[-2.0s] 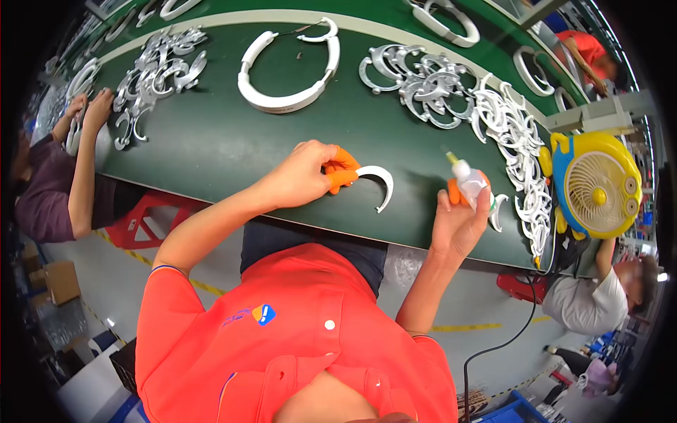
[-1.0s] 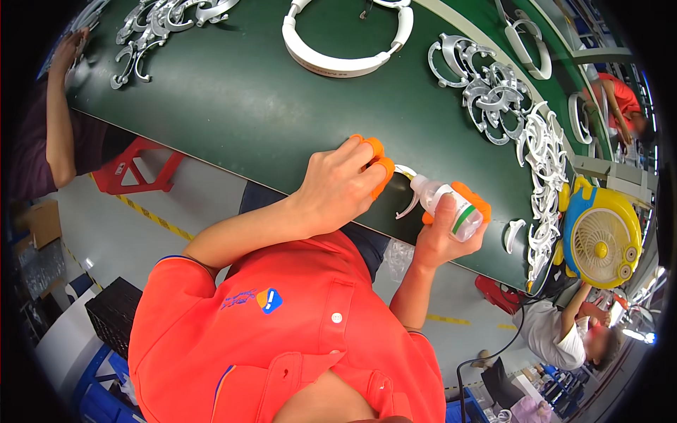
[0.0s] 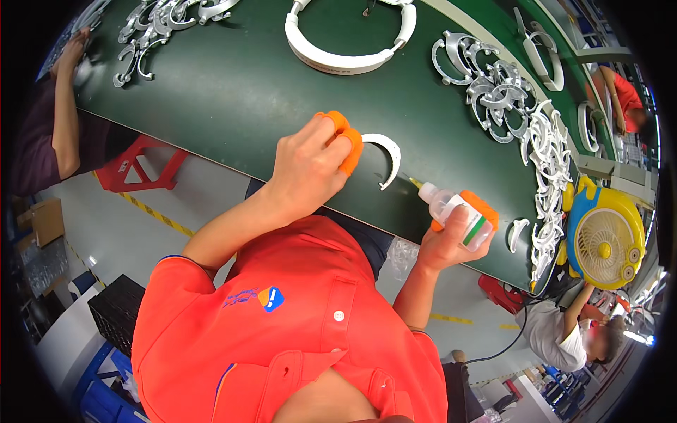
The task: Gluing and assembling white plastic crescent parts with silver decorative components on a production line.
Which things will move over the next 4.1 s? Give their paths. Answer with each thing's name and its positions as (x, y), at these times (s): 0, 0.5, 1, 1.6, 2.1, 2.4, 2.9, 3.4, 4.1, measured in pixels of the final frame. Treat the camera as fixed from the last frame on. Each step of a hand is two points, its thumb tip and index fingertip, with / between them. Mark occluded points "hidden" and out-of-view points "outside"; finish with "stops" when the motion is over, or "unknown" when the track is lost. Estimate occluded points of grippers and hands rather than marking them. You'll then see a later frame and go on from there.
clear glue bottle: (457, 215) (446, 212) (448, 212) (512, 238) (531, 290) (529, 294) (505, 220) (448, 204) (447, 202)
white plastic crescent: (391, 149) (391, 148) (391, 148) (230, 56) (220, 56) stops
white plastic crescent: (516, 231) (516, 231) (516, 231) (516, 231) (516, 231) (524, 219) (424, 167) (411, 173) (409, 176)
left hand: (349, 149)/(347, 145) (349, 146)/(346, 142) (350, 146)/(348, 142) (197, 67)/(189, 66) (497, 225)/(510, 218) (500, 228)/(506, 219) (385, 165)/(394, 161) (378, 163)/(374, 160) (375, 168)/(375, 167)
right hand: (462, 203)/(469, 199) (440, 200)/(457, 197) (442, 200)/(459, 197) (533, 254)/(520, 226) (541, 307)/(539, 285) (537, 309)/(536, 286) (531, 236)/(515, 211) (448, 192)/(464, 187) (445, 188)/(460, 184)

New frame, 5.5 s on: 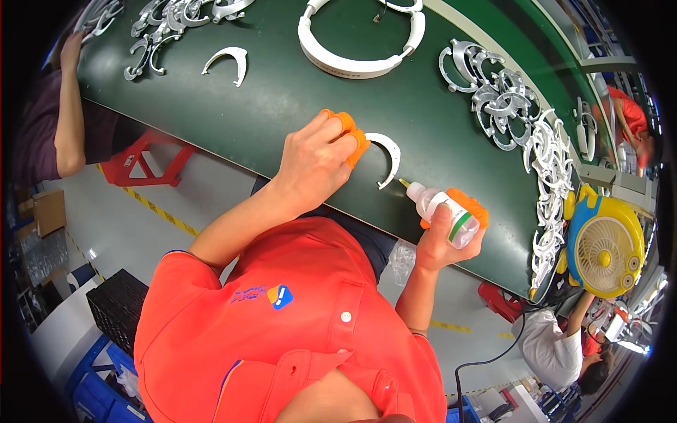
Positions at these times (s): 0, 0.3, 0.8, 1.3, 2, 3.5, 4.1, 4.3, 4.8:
clear glue bottle: (444, 215) (459, 212) (534, 203) (529, 208) stops
white plastic crescent: (390, 148) (378, 141) (231, 27) stops
white headphone headband: (360, 32) (360, 32) (360, 32) (372, 44) (377, 123) outside stops
white headphone headband: hidden hidden hidden outside outside outside (565, 106) (472, 105) (369, 151)
left hand: (355, 144)/(353, 140) (335, 135)/(332, 132) (213, 29)/(207, 22) outside (392, 41)/(404, 23) outside (434, 26)/outside (416, 21)/(426, 4) (359, 93)/(364, 82)
right hand: (438, 202)/(457, 198) (474, 212)/(474, 197) (523, 206)/(542, 200) (507, 209)/(535, 210) (323, 186)/(337, 169) (415, 79)/(451, 52) (533, 127)/(524, 104) (487, 127)/(467, 104) (401, 154)/(419, 127)

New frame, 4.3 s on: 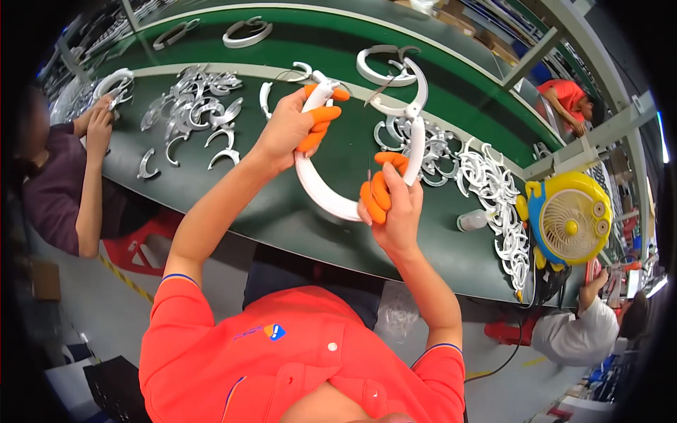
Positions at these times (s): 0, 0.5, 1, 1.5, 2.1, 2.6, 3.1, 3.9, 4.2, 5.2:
white headphone headband: (360, 151) (328, 206) (329, 196) (327, 198) (325, 197) (328, 197) (337, 194) (333, 199) (336, 199) (333, 214)
silver crescent piece: hidden hidden (381, 127) (377, 136) (372, 139) (374, 153) (350, 148) (359, 147) (362, 149) (356, 159)
left hand: (337, 116)/(343, 102) (317, 173)/(318, 164) (347, 171)/(358, 165) (344, 180)/(352, 177) (352, 179)/(356, 173) (363, 176)/(358, 170) (339, 169)/(327, 160) (351, 161)/(345, 152) (353, 164)/(347, 155) (336, 178)/(337, 155)
right hand: (391, 164)/(377, 156) (353, 209)/(364, 188) (389, 146)/(391, 138) (388, 168)/(389, 157) (387, 175)/(384, 162) (378, 162)/(379, 154) (447, 132)/(445, 127) (389, 166)/(393, 152) (402, 152)/(399, 150) (356, 171)/(354, 161)

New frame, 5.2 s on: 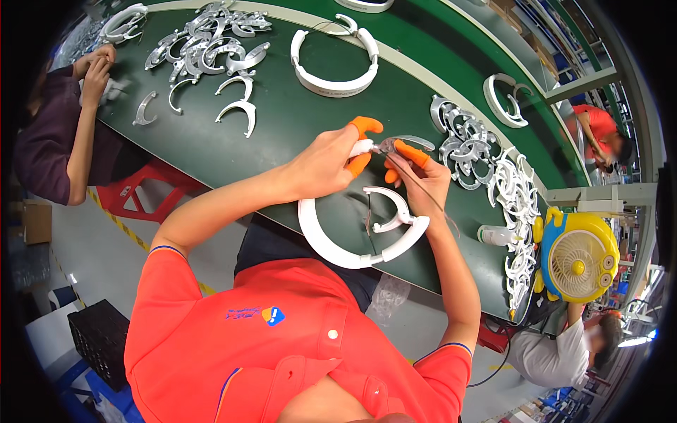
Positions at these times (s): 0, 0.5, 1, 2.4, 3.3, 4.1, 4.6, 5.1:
silver crescent piece: (396, 143) (408, 157) (399, 130) (398, 130) (401, 134) (389, 125) (388, 125) (395, 128)
left hand: (368, 160)/(375, 134) (367, 164)/(394, 150) (386, 142)/(403, 125) (394, 130)/(413, 118) (405, 130)/(417, 117) (407, 120)/(411, 110) (408, 122)/(412, 111) (403, 130)/(415, 117)
right hand: (392, 156)/(391, 144) (406, 162)/(408, 149) (415, 170)/(418, 154) (419, 135)/(424, 133) (433, 136)/(438, 133) (420, 140)/(429, 136) (421, 130)/(425, 118) (423, 134)/(432, 119)

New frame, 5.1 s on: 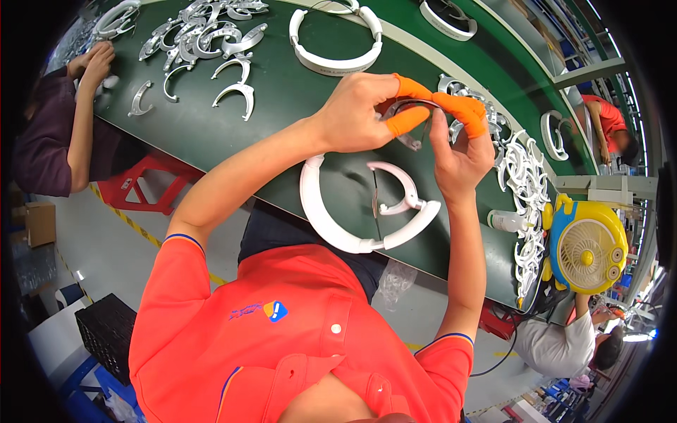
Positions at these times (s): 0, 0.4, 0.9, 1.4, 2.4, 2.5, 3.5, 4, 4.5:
white plastic crescent: (243, 90) (243, 90) (243, 90) (243, 115) (399, 89) (380, 93) (364, 78) stops
white headphone headband: (368, 191) (369, 198) (360, 184) (259, 145) (332, 159) (333, 160) (334, 162) stops
silver crescent piece: (402, 107) (406, 111) (383, 97) (207, 77) (351, 74) (352, 74) (360, 80) stops
left hand: (411, 109)/(423, 95) (405, 114)/(421, 100) (373, 107)/(385, 92) (209, 94)/(214, 74) (325, 99)/(350, 70) (328, 102)/(353, 72) (349, 98)/(355, 74) (347, 95)/(357, 73) (348, 97)/(362, 77)
right hand: (432, 113)/(441, 98) (434, 118)/(443, 104) (425, 104)/(436, 85) (246, 121)/(265, 110) (398, 110)/(395, 109) (389, 112)/(389, 113) (381, 106)/(403, 94) (371, 116)/(383, 95) (378, 107)/(387, 80)

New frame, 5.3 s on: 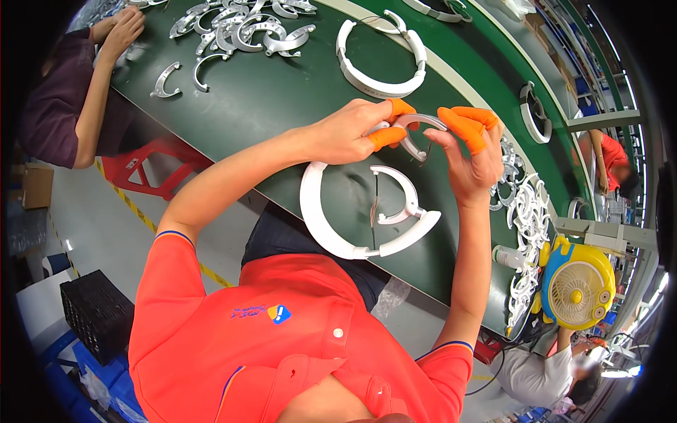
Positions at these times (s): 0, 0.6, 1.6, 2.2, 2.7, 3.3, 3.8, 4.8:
clear glue bottle: (509, 257) (509, 257) (509, 257) (509, 257) (501, 254) (505, 267) (503, 254) (481, 251)
white plastic crescent: (415, 122) (414, 117) (415, 126) (477, 43) hidden hidden hidden hidden
white plastic crescent: hidden hidden hidden hidden hidden (528, 189) (520, 168) (415, 138)
white headphone headband: (368, 197) (369, 195) (368, 196) (472, 99) (546, 117) stops
silver crescent piece: (413, 121) (412, 116) (413, 125) (477, 43) hidden hidden hidden hidden
left hand: (396, 134)/(416, 118) (394, 130)/(411, 113) (386, 142)/(405, 110) (466, 60)/(462, 53) (516, 138)/(526, 134) (536, 187)/(535, 186) (520, 153)/(522, 148) (390, 145)/(385, 130)
right hand: (436, 129)/(445, 113) (423, 130)/(434, 111) (409, 149)/(414, 144) (487, 220)/(495, 207) (494, 258)/(513, 260) (501, 270)/(507, 263) (506, 262)/(510, 255) (505, 258)/(490, 246)

